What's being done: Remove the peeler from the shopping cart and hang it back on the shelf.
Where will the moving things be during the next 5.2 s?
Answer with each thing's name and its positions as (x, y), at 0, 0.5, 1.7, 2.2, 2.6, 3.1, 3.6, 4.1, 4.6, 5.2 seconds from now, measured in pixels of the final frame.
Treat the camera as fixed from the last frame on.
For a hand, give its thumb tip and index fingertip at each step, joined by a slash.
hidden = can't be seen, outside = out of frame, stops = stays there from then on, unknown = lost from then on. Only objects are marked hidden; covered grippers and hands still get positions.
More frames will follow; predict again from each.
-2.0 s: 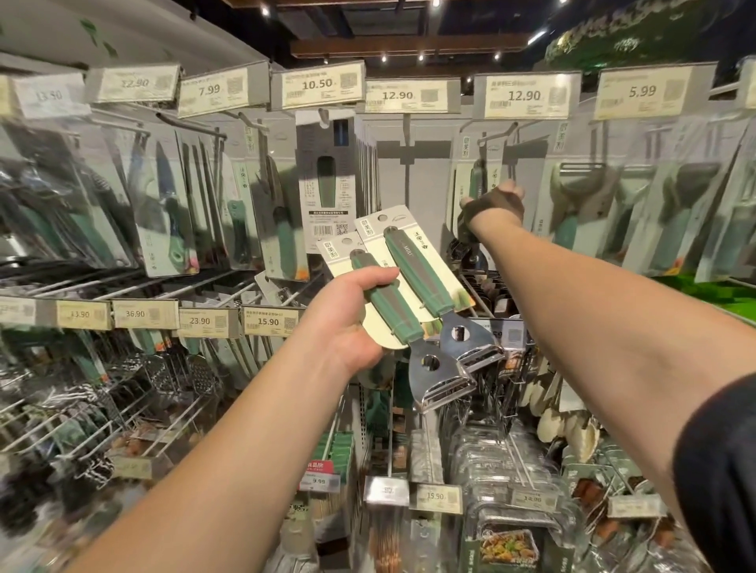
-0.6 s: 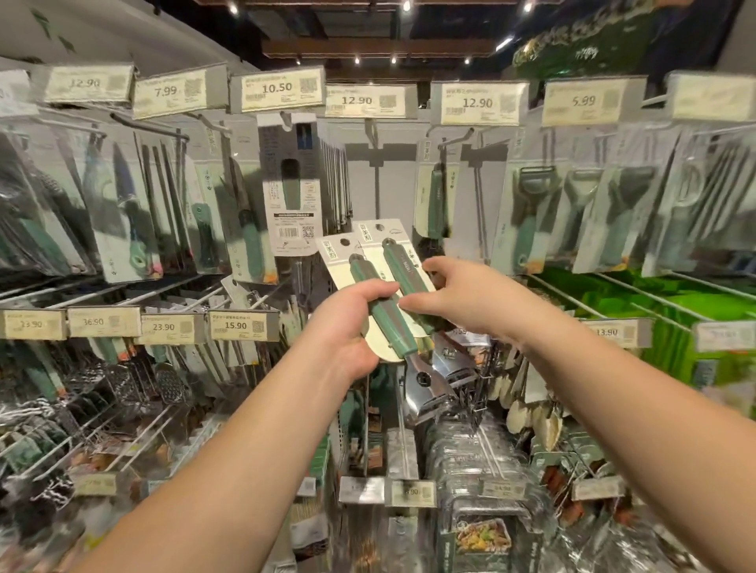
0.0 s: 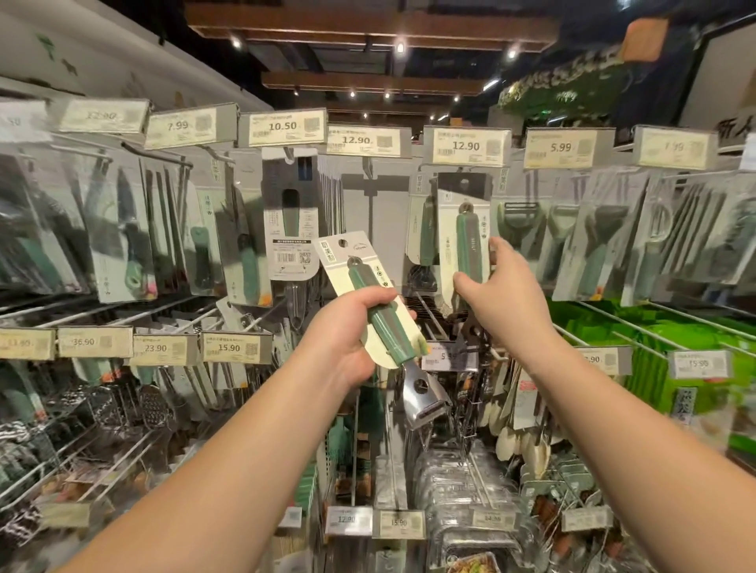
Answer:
green-handled peeler on card: (469, 254) (459, 240) (431, 228) (430, 230) (431, 233) hidden hidden hidden hidden hidden
green-handled peeler on card: (387, 325) (385, 313) (370, 312) (374, 313) (385, 301) (456, 260) (463, 247) (458, 244) (442, 227) (438, 227)
left hand: (402, 301)/(397, 297) (399, 288)/(394, 283) (386, 291)/(381, 286) (391, 291)/(383, 286) (402, 282)/(399, 279) (467, 244)/(470, 251) (434, 236)/(442, 242) (433, 236)/(435, 234) (411, 233)/(421, 237) (404, 238)/(416, 241)
right hand: (454, 273)/(474, 242) (449, 254)/(472, 222) (427, 246)/(448, 225) (428, 254)/(457, 226) (429, 266)/(429, 267) (441, 291)/(471, 251) (446, 272)/(483, 234) (441, 263)/(470, 238) (428, 252)/(452, 248) (428, 253)/(460, 237)

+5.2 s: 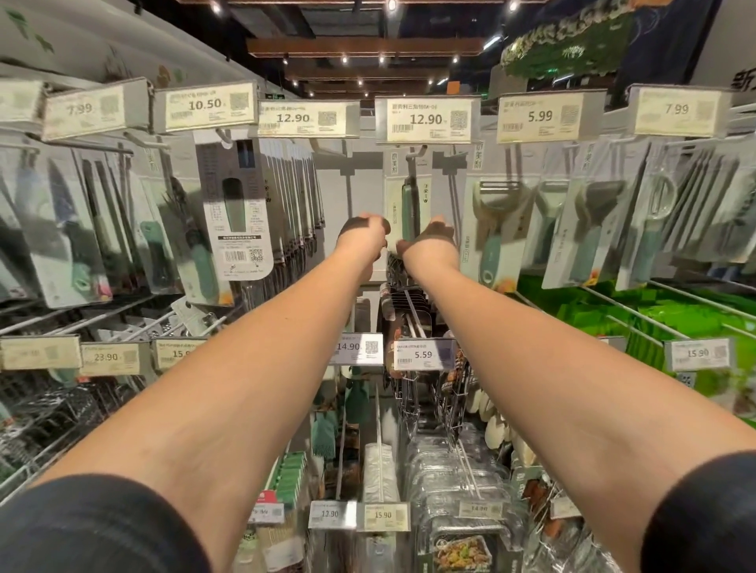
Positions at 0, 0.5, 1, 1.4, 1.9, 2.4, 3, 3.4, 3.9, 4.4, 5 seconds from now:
left hand: (374, 226)/(386, 229) (309, 365)/(318, 352) outside outside outside outside outside outside outside outside outside
right hand: (403, 240)/(439, 221) (372, 346)/(377, 319) outside outside outside outside outside outside outside outside outside

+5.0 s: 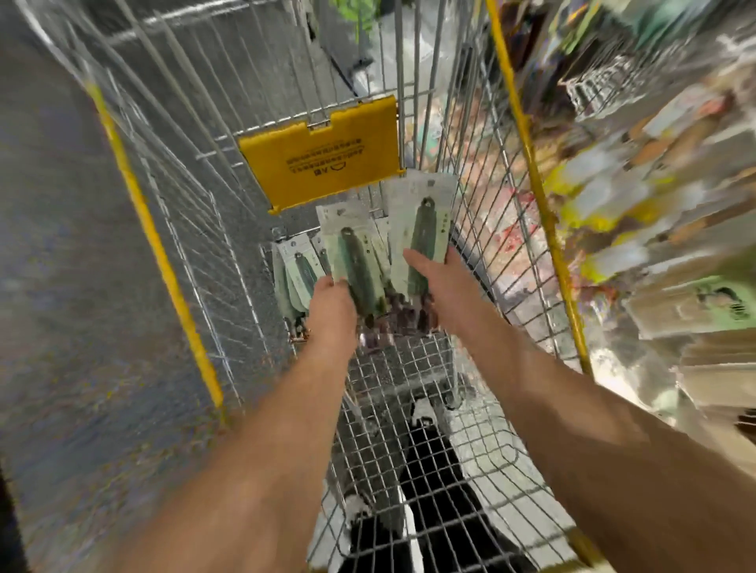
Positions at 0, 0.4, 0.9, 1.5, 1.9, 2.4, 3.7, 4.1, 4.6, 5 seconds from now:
green-handled peeler on card: (422, 246) (505, 430) hidden hidden hidden hidden hidden hidden hidden hidden
green-handled peeler on card: (397, 242) (435, 356) hidden hidden hidden hidden hidden hidden hidden hidden
green-handled peeler on card: (358, 274) (395, 369) hidden hidden hidden hidden hidden hidden hidden hidden
left hand: (344, 284)/(345, 280) (372, 381)/(411, 376) unknown
right hand: (396, 244)/(418, 242) (459, 389)/(456, 360) unknown

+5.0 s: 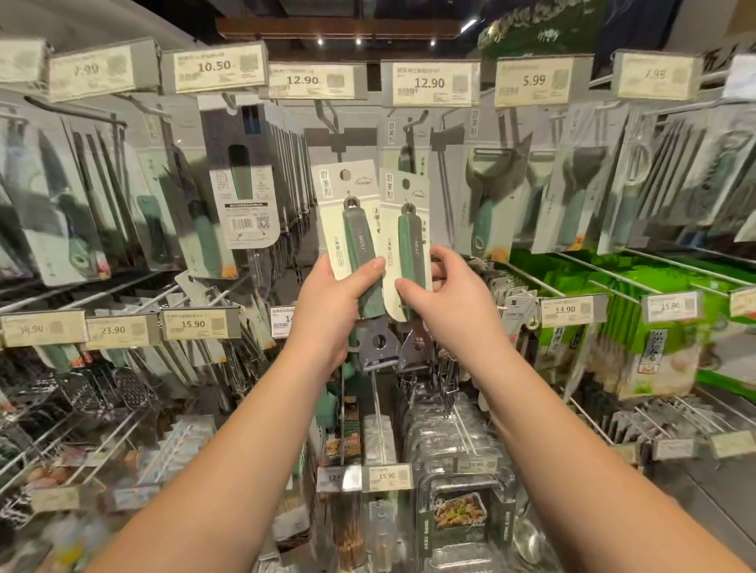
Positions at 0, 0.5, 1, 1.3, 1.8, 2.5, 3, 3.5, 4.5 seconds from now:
green-handled peeler on card: (411, 260) (432, 205) (422, 196) (417, 192) (409, 186) (404, 186) hidden hidden hidden
green-handled peeler on card: (361, 260) (352, 240) (345, 238) (346, 235) (349, 231) (357, 231) (414, 223) (428, 204) (413, 191)
left hand: (383, 262)/(368, 246) (372, 242)/(358, 228) (363, 237)/(350, 225) (364, 235)/(350, 221) (365, 231)/(353, 214) (375, 232)/(363, 216) (424, 221)/(420, 218) (403, 205)/(412, 213) (383, 216)/(394, 208)
right hand: (398, 280)/(414, 248) (420, 220)/(450, 194) (414, 212)/(440, 186) (409, 209)/(433, 188) (404, 210)/(423, 192) (400, 226)/(418, 216) (403, 262)/(437, 216) (418, 234)/(450, 203) (407, 216)/(424, 208)

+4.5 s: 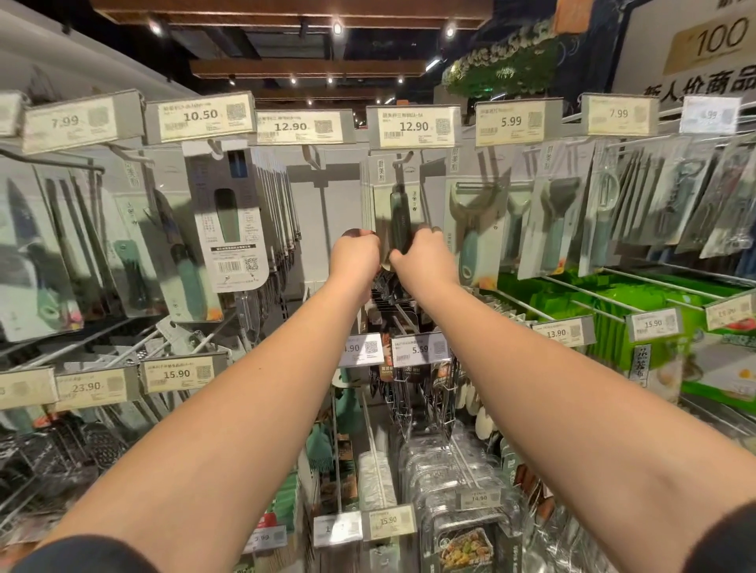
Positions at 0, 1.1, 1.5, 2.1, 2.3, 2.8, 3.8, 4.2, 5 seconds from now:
left hand: (372, 251)/(381, 241) outside outside outside outside outside outside outside outside
right hand: (395, 249)/(411, 240) outside outside outside outside outside outside outside outside

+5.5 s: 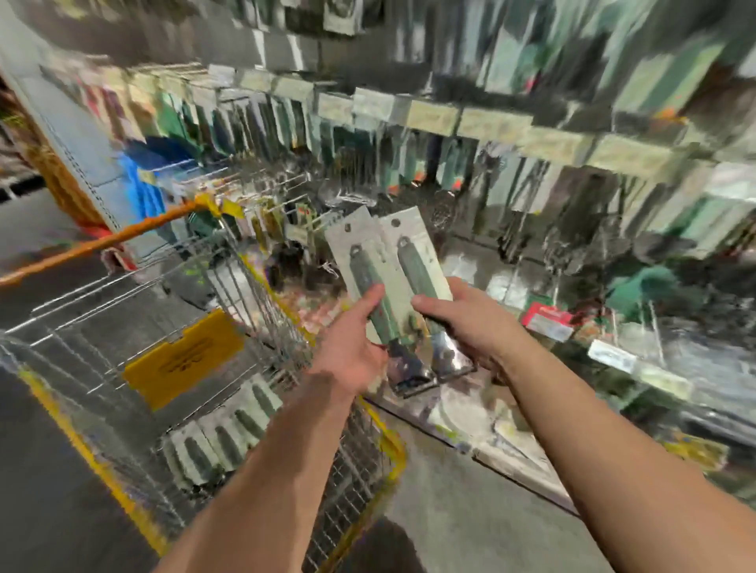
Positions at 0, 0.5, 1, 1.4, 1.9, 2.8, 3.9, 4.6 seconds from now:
green-handled peeler on card: (423, 289) outside outside outside outside outside outside outside
green-handled peeler on card: (374, 298) (707, 219) outside outside outside outside outside outside
left hand: (389, 288)/(400, 295) (750, 210)/(745, 218) outside outside outside outside outside outside
right hand: (406, 308)/(409, 299) outside outside outside outside outside outside outside

